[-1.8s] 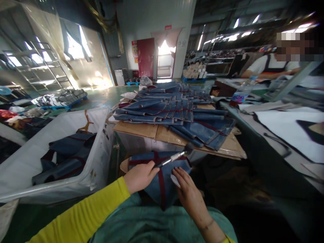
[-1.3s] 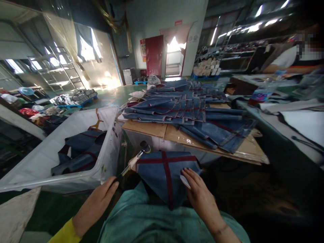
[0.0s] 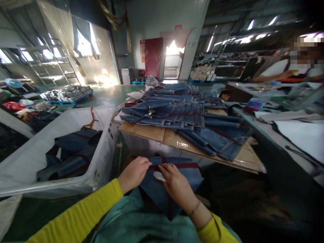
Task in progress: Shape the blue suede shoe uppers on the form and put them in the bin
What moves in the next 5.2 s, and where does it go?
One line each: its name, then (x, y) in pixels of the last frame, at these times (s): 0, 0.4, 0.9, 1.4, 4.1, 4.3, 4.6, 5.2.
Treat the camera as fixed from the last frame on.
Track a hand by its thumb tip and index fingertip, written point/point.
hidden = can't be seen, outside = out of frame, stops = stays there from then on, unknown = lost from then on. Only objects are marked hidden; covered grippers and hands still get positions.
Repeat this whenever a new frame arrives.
small white smoothing tool: (159, 176) (153, 176) (151, 177) (201, 167) hidden hidden (175, 112) (207, 174)
blue suede upper with red stripes: (163, 186) (166, 180) (167, 180) (170, 178) (76, 144) stops
blue suede upper with red stripes: (224, 136) (224, 136) (224, 136) (224, 136) (211, 103) (164, 116) (138, 143) (170, 183)
left hand: (148, 165)/(153, 162) (148, 175)/(155, 166) (147, 172)/(154, 167) (163, 178)/(163, 167) (132, 117)/(140, 115) (100, 122)/(103, 115) (99, 153)/(102, 148) (137, 179)/(140, 172)
right hand: (167, 177)/(158, 167) (159, 175)/(154, 168) (157, 174)/(152, 168) (196, 168)/(194, 167) unknown

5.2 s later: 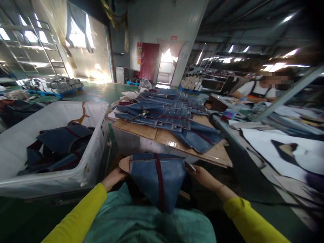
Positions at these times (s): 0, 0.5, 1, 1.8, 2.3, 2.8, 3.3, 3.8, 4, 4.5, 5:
small white smoothing tool: (190, 167) (189, 180) (189, 180) (188, 169) hidden hidden hidden hidden hidden hidden hidden
blue suede upper with red stripes: (158, 177) (164, 180) (160, 174) (161, 170) (159, 168) (160, 170) (159, 175) (159, 176) (159, 176) (159, 172) (161, 169)
left hand: (130, 173)/(132, 166) (172, 168)/(177, 162) (176, 171)/(181, 167) (186, 172)/(186, 165) (178, 171)/(180, 166) (163, 169)/(165, 165) (151, 177)/(155, 166) (150, 174)/(153, 166) (153, 168)/(153, 167) (155, 170)/(159, 167) (158, 169)/(162, 161)
right hand: (185, 169)/(186, 171) (185, 178)/(183, 169) (186, 179)/(184, 169) (192, 171)/(189, 162) (182, 170)/(179, 163) (168, 171)/(164, 162) (164, 168)/(160, 164) (163, 168)/(158, 164) (163, 167)/(159, 166) (163, 165)/(158, 165) (167, 168)/(160, 159)

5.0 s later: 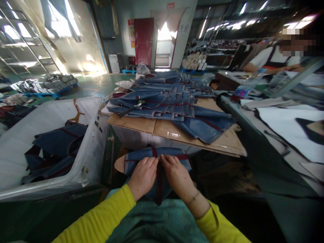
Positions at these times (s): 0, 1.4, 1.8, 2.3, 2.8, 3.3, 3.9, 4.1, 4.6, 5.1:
metal hammer with black grip: (134, 108) (134, 108) (134, 108) (134, 108) (132, 108) (111, 167) (116, 165) (129, 173) (143, 162) (152, 170)
small white smoothing tool: hidden hidden hidden (151, 163) (163, 168) (166, 168) (167, 169) (173, 172) (175, 171) (175, 174)
blue suede upper with red stripes: (158, 171) (145, 169) (145, 167) (153, 172) (156, 170) (157, 172) (158, 172) (158, 173) (159, 171) (159, 175)
left hand: (156, 168)/(160, 158) (122, 173)/(126, 163) (115, 174)/(117, 163) (128, 140)/(130, 137) (126, 119)/(124, 119) (84, 205)/(89, 192) (90, 202)/(96, 186) (105, 199)/(110, 186) (121, 190)/(125, 176) (131, 188)/(135, 175)
right hand: (167, 165)/(159, 156) (133, 169)/(127, 162) (123, 170)/(117, 163) (158, 169)/(149, 161) (169, 176)/(160, 167) (171, 177)/(163, 167) (172, 178)/(166, 167) (179, 179)/(173, 169) stops

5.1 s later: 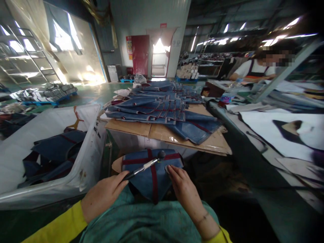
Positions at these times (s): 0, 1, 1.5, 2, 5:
metal hammer with black grip: (146, 166) (154, 139) (131, 111) stops
small white smoothing tool: (168, 169) (168, 167) (169, 168) (131, 165) hidden
blue suede upper with red stripes: (153, 171) (153, 168) (153, 169) (151, 165) (47, 153)
left hand: (127, 181)/(131, 171) (139, 152)/(141, 144) (130, 122)/(132, 120) (126, 170)/(130, 161) (123, 122)/(136, 122)
right hand: (171, 176)/(166, 165) (172, 175)/(168, 165) (171, 174)/(169, 161) (135, 168)/(132, 163) unknown

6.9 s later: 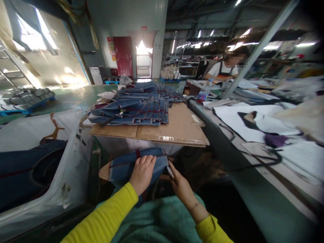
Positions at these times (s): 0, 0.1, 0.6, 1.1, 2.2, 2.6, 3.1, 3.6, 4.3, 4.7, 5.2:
small white smoothing tool: (170, 171) (170, 172) (171, 172) (172, 173) (164, 157) (153, 158) (137, 162) (139, 165) (139, 164) (146, 161) (154, 158)
left hand: (154, 166)/(158, 158) (152, 166)/(157, 159) (149, 164)/(152, 162) (149, 163)/(153, 161) (159, 165)/(163, 160) (150, 165)/(153, 160) (132, 170)/(135, 164) (131, 181)/(135, 168) (135, 168)/(137, 165) (135, 170)/(139, 164) (137, 170)/(142, 161)
right hand: (172, 178)/(169, 162) (172, 178)/(169, 162) (172, 178)/(169, 163) (173, 177)/(169, 163) (168, 163)/(163, 156) (158, 164)/(152, 156) (142, 169)/(135, 162) (144, 168)/(139, 163) (142, 165)/(138, 165) (142, 164)/(138, 163) (148, 166)/(142, 159)

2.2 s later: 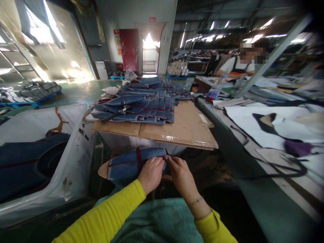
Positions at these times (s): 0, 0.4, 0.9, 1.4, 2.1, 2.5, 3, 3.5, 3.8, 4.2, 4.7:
small white smoothing tool: (168, 159) (156, 159) (138, 162) (141, 165) (140, 164) (148, 162) (156, 158) (164, 156) (167, 155) (134, 163) (113, 168)
blue suede upper with red stripes: (139, 167) (138, 168) (134, 170) (138, 173) (138, 174) (139, 171) (141, 171) (141, 169) (140, 173) (138, 171) (130, 170)
left hand: (162, 167)/(167, 161) (152, 166)/(156, 161) (133, 170)/(137, 163) (132, 181)/(137, 168) (136, 169)/(138, 165) (136, 170)/(141, 164) (139, 170)/(143, 161) (141, 170)/(144, 163) (135, 173)/(140, 164) (127, 173)/(132, 164) (107, 179)/(112, 167)
right hand: (172, 165)/(167, 157) (161, 166)/(154, 157) (143, 170)/(137, 161) (145, 169)/(140, 163) (144, 166)/(140, 165) (143, 164)/(140, 163) (150, 167)/(144, 159) (168, 163)/(163, 154) (167, 160)/(164, 153) (139, 168)/(133, 160) (119, 173)/(112, 166)

